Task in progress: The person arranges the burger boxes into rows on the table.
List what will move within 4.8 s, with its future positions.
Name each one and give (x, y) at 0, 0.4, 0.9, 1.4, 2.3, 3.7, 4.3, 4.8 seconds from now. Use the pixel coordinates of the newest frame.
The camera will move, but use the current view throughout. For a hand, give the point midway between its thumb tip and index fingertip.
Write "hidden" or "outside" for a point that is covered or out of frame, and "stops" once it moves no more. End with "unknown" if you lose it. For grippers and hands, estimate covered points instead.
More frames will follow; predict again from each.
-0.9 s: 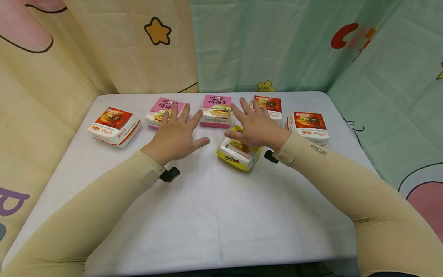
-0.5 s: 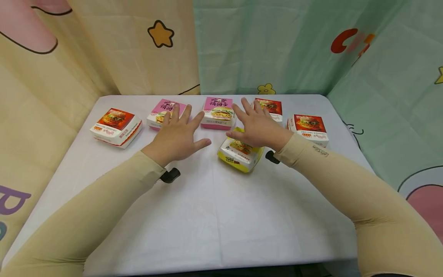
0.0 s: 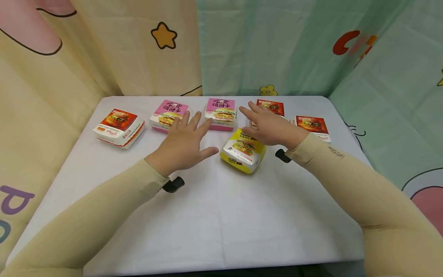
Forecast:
red and white burger box: (119, 128) (119, 128) (119, 128) (119, 128) (119, 128) (120, 128) (123, 133) (133, 146)
right hand: (239, 119) (243, 128) (245, 131) (230, 129) (196, 124) (140, 134) (131, 139) (141, 146)

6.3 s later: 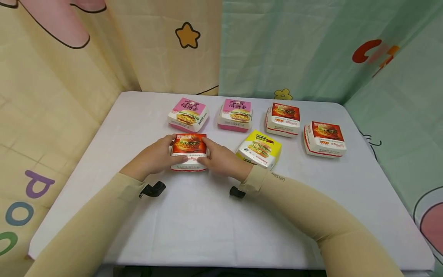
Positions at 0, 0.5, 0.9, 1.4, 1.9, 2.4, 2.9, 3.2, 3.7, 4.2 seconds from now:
left hand: (179, 147) (179, 147) (179, 147) (179, 147) (179, 146) (165, 123) (167, 110) (171, 111) (175, 113) (176, 114)
right hand: (197, 149) (197, 148) (197, 148) (197, 148) (197, 147) (204, 125) (196, 112) (195, 114) (193, 118) (194, 118)

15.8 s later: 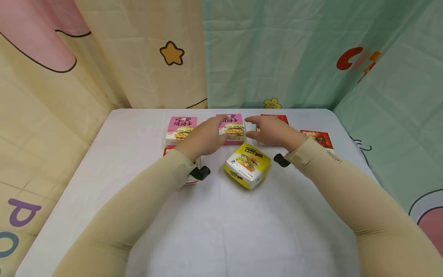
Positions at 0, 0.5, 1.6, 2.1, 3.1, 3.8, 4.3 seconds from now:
yellow and white burger box: (247, 165) (248, 165) (247, 166) (247, 166) (245, 167) (240, 166) (234, 165)

